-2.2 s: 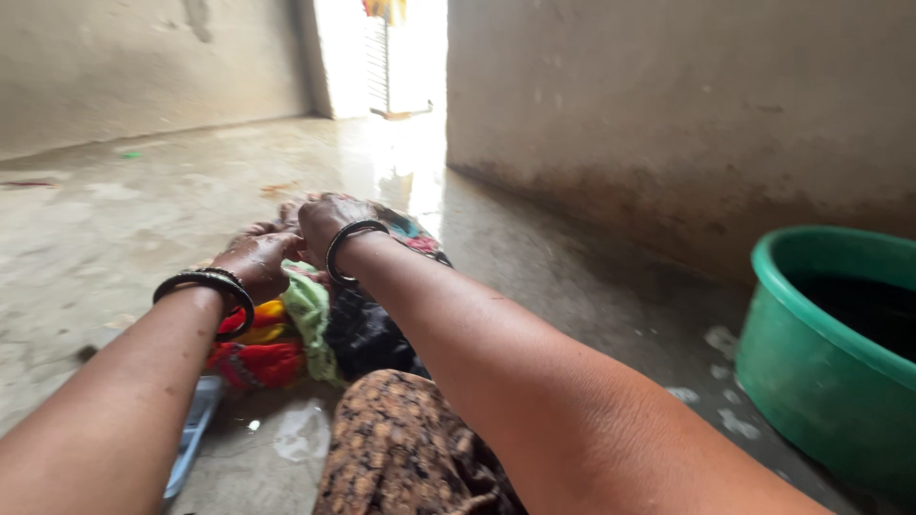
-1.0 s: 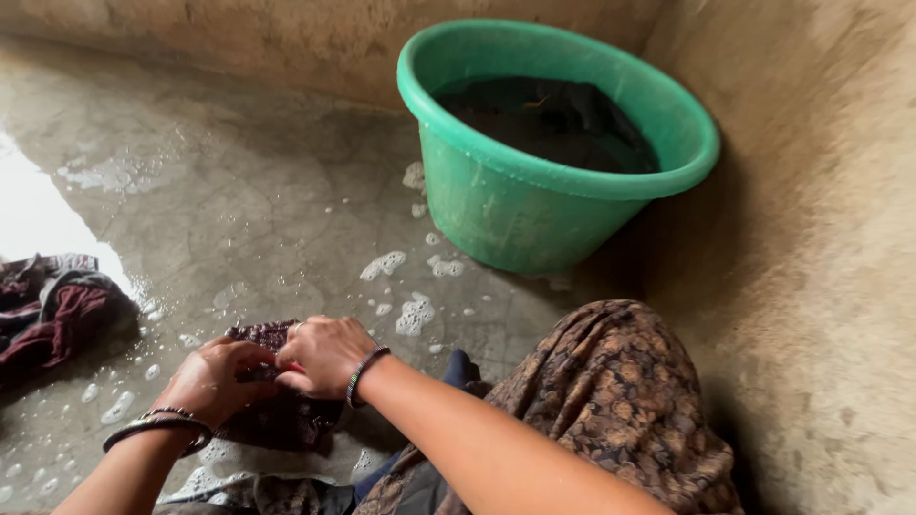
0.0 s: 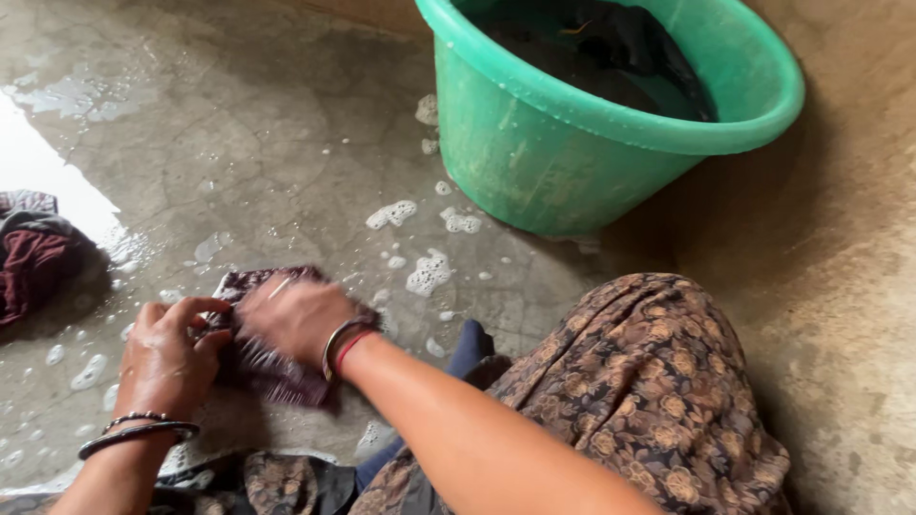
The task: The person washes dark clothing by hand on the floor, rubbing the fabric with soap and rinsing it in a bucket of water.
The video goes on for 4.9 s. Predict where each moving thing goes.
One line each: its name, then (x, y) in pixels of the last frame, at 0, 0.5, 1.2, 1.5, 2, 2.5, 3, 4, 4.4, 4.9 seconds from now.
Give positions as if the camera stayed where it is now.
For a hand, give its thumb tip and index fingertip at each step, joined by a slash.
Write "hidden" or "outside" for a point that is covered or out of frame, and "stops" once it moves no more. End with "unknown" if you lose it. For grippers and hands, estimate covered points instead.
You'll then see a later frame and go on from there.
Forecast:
small maroon underwear: (283, 340) (278, 316) (277, 311) (279, 314) (257, 371) (155, 253) (253, 282) (236, 275) (229, 279) (220, 276)
left hand: (215, 336)/(222, 307) (225, 333)/(222, 298) (233, 332)/(222, 302) (261, 322)/(214, 248) (253, 309)/(244, 272) (183, 279)/(165, 249) (212, 332)/(204, 316) (231, 338)/(217, 328) (231, 339)/(210, 330) (232, 343)/(213, 337)
right hand: (263, 321)/(258, 317) (292, 256)/(302, 245) (294, 229)/(296, 226) (362, 265)/(361, 253) (271, 335)/(297, 314) (268, 216)/(251, 210) (211, 310)/(198, 288) (229, 321)/(197, 298) (257, 269)/(227, 251) (229, 323)/(202, 307)

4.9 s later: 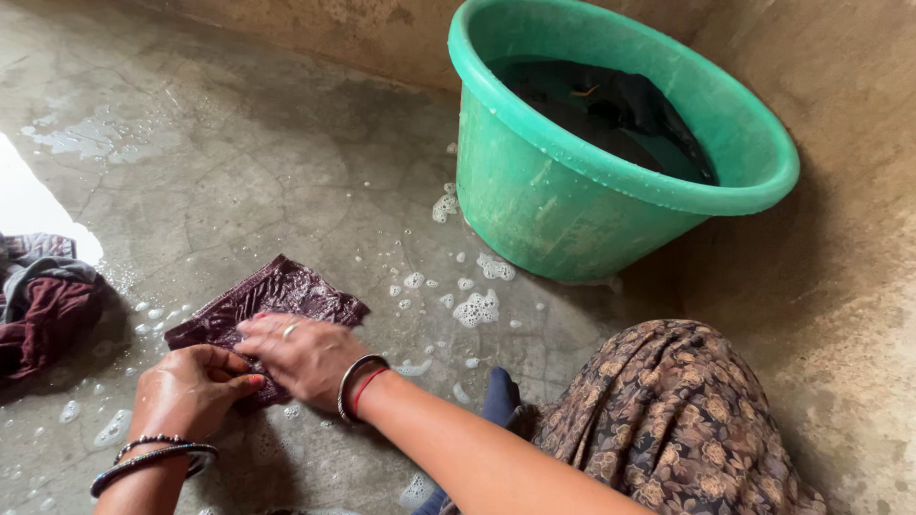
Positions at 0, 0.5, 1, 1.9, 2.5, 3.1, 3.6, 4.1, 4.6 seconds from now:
small maroon underwear: (269, 318) (279, 316) (295, 309) (229, 327) (248, 328) (288, 388) (301, 357) (322, 333) (326, 289)
red soap bar: hidden hidden hidden (226, 362) (6, 338) outside outside hidden hidden
left hand: (260, 384)/(239, 378) (263, 378)/(239, 371) (265, 378)/(218, 330) (191, 311)/(243, 333) (127, 352)/(140, 339) (254, 323)/(277, 329) (224, 321)/(211, 287) (299, 376)/(274, 330) (307, 364)/(280, 319)
right hand: (270, 365)/(244, 348) (295, 309)/(269, 301) (266, 329)/(250, 319) (201, 373)/(194, 356) (18, 289)/(69, 242) (254, 353)/(257, 311) (305, 274)/(332, 274) (315, 299)/(324, 307) (318, 272)/(336, 280)

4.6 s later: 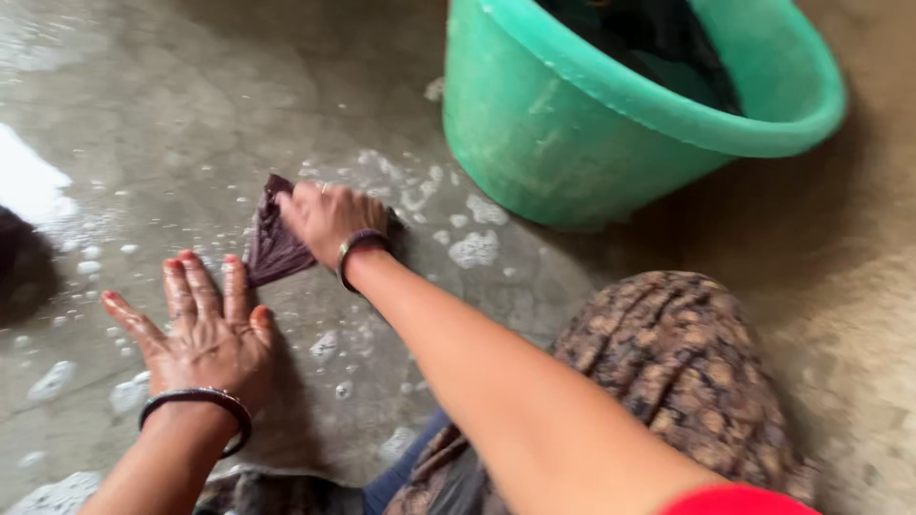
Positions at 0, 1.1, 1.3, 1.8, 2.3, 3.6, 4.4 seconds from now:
small maroon underwear: (291, 236) (265, 257) (277, 253) (302, 255) (294, 272) (307, 270) (156, 19)
left hand: (271, 318)/(237, 268) (265, 289)/(235, 283) (266, 292)/(239, 285) (261, 302)/(242, 290) (258, 305)/(238, 296) (280, 236)/(290, 257) (79, 9)/(112, 10)
right hand: (279, 217)/(303, 226) (241, 236)/(237, 239) (283, 210)/(290, 219) (302, 197)/(317, 211) (274, 216)/(279, 219) (329, 199)/(320, 243) outside

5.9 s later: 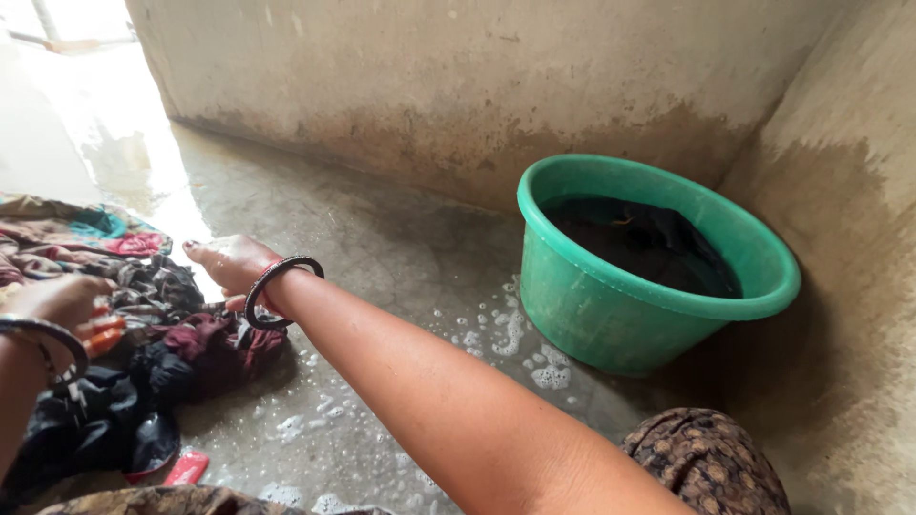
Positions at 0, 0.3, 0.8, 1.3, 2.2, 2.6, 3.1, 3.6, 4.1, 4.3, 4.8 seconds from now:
larger maroon underwear: hidden hidden hidden hidden (568, 234) (534, 282) (544, 240) (512, 149) (376, 108) (319, 123) (251, 246)
left hand: (111, 286)/(104, 293) (208, 273)/(199, 277) (464, 191)/(463, 188) (570, 236)/(570, 205) (570, 230)/(580, 215) (540, 269)/(524, 263) (566, 190)/(534, 201) (513, 47)/(490, 64) outside/(320, 2) outside (269, 193)/(275, 218)
right hand: (187, 245)/(203, 254) (236, 244)/(239, 249) (454, 178)/(449, 178) (603, 240)/(604, 214) (563, 256)/(563, 240) (547, 273)/(542, 264) (547, 227)/(535, 228) (501, 95)/(492, 106) (341, 18)/(360, 29) outside/(318, 23) (290, 95)/(306, 113)

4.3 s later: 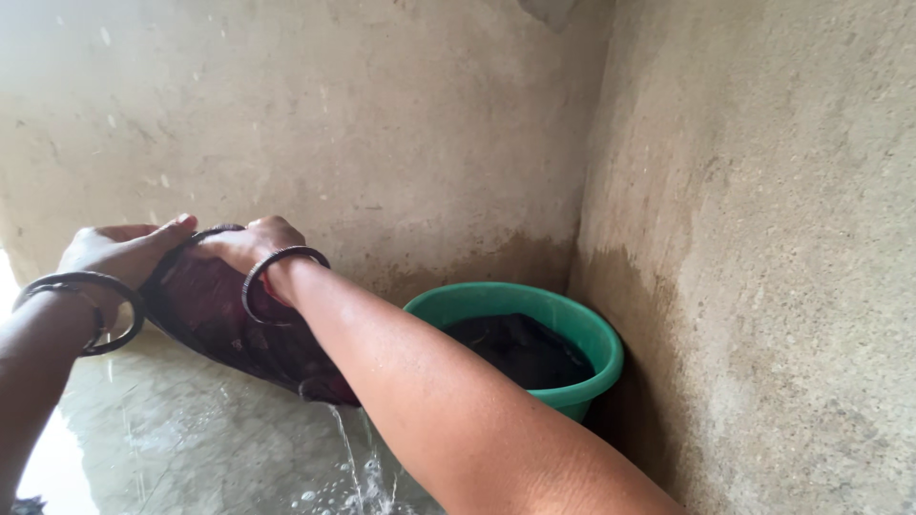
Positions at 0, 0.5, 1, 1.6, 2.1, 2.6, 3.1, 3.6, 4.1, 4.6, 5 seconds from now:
larger maroon underwear: (236, 318) (182, 429) (208, 482) (258, 467) (233, 467) (233, 476) outside (224, 504) (256, 508) (254, 510) (236, 422)
left hand: (189, 226)/(171, 242) (195, 379)/(201, 400) (160, 361)/(171, 364) (229, 385)/(215, 406) (239, 323)/(230, 348) (214, 327)/(199, 357) (223, 385)/(212, 406) (251, 387)/(224, 388) (209, 449)/(206, 452) (221, 450)/(231, 430) (213, 426)/(229, 400)
right hand: (194, 250)/(230, 254) (210, 299)/(223, 307) (195, 436)/(215, 416) (229, 376)/(235, 374) (235, 423)/(261, 374) (237, 458)/(254, 425) (232, 458)/(226, 452) (266, 471)/(267, 451) (224, 438)/(236, 440) (287, 452)/(298, 437) (300, 381)/(290, 375)

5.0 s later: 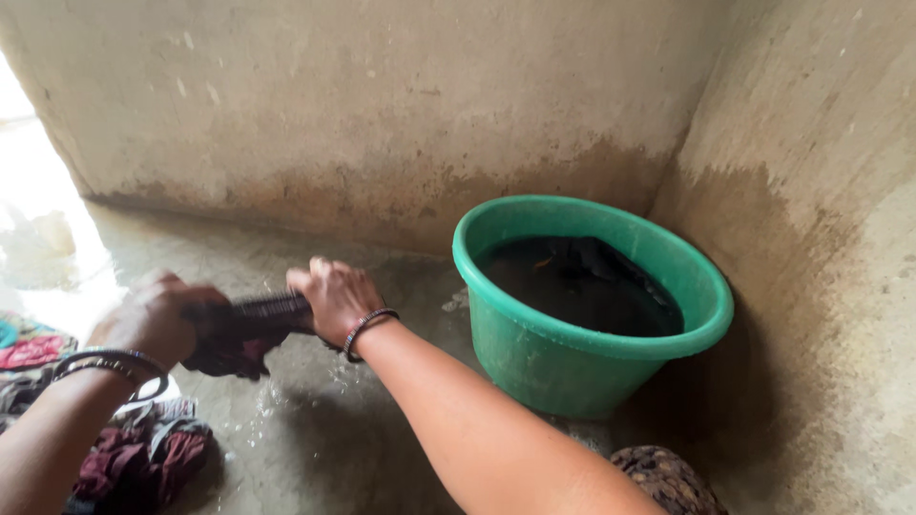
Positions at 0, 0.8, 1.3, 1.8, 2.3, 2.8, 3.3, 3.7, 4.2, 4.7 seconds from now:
red soap bar: hidden hidden hidden hidden outside (220, 445) (288, 429) (287, 474) (310, 455) hidden
larger maroon underwear: (243, 329) (318, 403) (318, 403) (318, 403) (318, 403) (318, 403) (303, 406) (295, 442) (299, 455) (311, 450)
left hand: (207, 339)/(227, 310) outside outside outside outside (205, 487)/(208, 451) (263, 480)/(260, 457) outside (277, 468)/(258, 437) (280, 470)/(262, 436)
right hand: (312, 298)/(300, 290) outside outside outside outside (224, 458)/(233, 449) (273, 450)/(261, 424) (272, 507)/(260, 468) (313, 457)/(308, 427) (297, 453)/(295, 424)

